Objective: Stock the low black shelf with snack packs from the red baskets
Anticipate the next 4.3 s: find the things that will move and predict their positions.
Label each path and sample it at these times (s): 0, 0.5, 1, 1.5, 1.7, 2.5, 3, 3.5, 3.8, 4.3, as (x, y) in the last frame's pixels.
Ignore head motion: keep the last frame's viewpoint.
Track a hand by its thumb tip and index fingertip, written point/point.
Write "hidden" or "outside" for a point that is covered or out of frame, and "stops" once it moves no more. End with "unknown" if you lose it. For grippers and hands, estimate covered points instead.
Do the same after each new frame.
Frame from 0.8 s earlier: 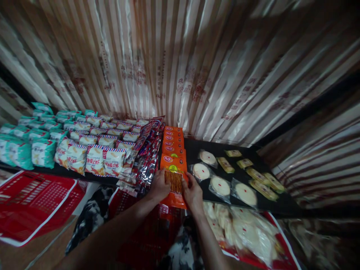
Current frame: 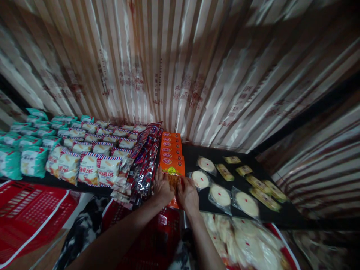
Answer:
left hand: (170, 187)/(166, 174) (179, 190)/(175, 174) (178, 189)/(175, 174) (175, 188)/(173, 173) (174, 181)/(170, 166) (172, 167)/(166, 156) (171, 168)/(166, 157) (170, 165)/(164, 155) (169, 162)/(164, 154) (169, 161)/(164, 154)
right hand: (181, 183)/(180, 178) (184, 165)/(183, 160) (182, 163)/(181, 158) (180, 164)/(179, 160) (180, 164)/(179, 160) (181, 164)/(182, 160) stops

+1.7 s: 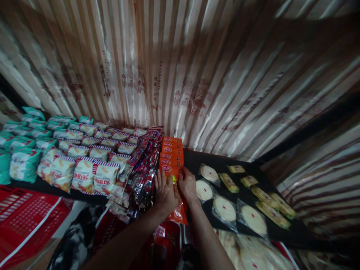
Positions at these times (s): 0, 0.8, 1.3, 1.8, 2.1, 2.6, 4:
left hand: (175, 191)/(171, 174) (172, 175)/(167, 163) (172, 176)/(167, 163) (171, 172)/(165, 162) (170, 170)/(164, 160) (170, 168)/(164, 160) (174, 186)/(169, 175)
right hand: (181, 172)/(181, 168) (183, 172)/(183, 167) (183, 173)/(186, 166) (183, 171)/(186, 165) (184, 171)/(185, 165) (184, 171)/(184, 165) (184, 180)/(182, 173)

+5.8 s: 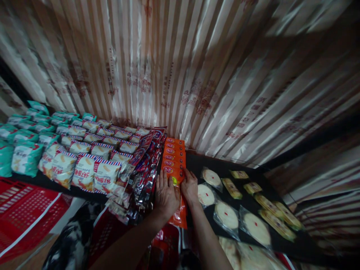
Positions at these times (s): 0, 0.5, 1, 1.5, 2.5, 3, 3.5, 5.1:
orange snack stick pack: hidden hidden hidden hidden (139, 254) (137, 253) hidden outside
left hand: (175, 189)/(171, 176) (178, 178)/(177, 169) (178, 178)/(177, 169) (184, 185)/(184, 177) unknown
right hand: (186, 179)/(183, 169) (184, 178)/(182, 169) (181, 178)/(182, 169) (193, 184)/(192, 175) (156, 248)/(154, 250) (154, 249)/(152, 249) unknown

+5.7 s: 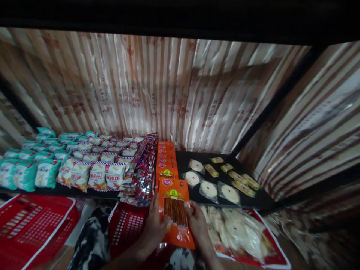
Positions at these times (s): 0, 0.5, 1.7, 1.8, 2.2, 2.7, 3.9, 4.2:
orange snack stick pack: (175, 211) (170, 192) stops
left hand: (165, 217)/(160, 197) (164, 198)/(164, 187) (173, 181)/(170, 172) stops
right hand: (185, 203)/(183, 208) (179, 185)/(179, 183) (177, 184)/(178, 180) (177, 184)/(178, 180) (177, 184)/(177, 180) (177, 184)/(177, 180) (175, 182)/(173, 178) (174, 181)/(173, 177)

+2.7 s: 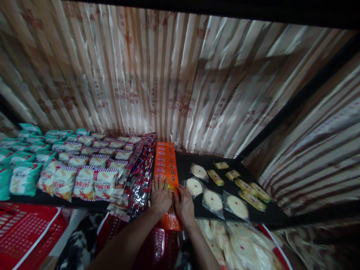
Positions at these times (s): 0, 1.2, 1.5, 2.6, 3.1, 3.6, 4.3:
left hand: (169, 190)/(166, 179) (169, 190)/(167, 179) (170, 190)/(166, 178) (168, 189)/(166, 177) (169, 187)/(166, 176) (173, 188)/(171, 180) (179, 194)/(176, 180)
right hand: (177, 193)/(176, 188) (174, 190)/(173, 184) (174, 190)/(173, 184) (174, 188)/(172, 183) (174, 188)/(172, 183) (177, 187)/(173, 182) (183, 177)/(180, 173)

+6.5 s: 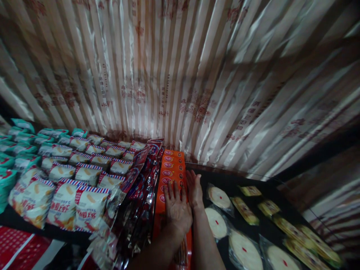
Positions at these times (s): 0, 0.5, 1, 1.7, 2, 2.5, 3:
orange snack stick pack: (174, 231) (174, 232) (176, 238) (174, 242) stops
left hand: (191, 201)/(184, 186) (190, 202)/(183, 187) (191, 202)/(183, 186) (176, 206)/(180, 195) (176, 242)/(175, 221) (174, 248)/(173, 225) (175, 249)/(173, 226)
right hand: (200, 175)/(192, 170) (197, 174)/(191, 170) (215, 201)/(201, 188) (193, 240)/(187, 227) stops

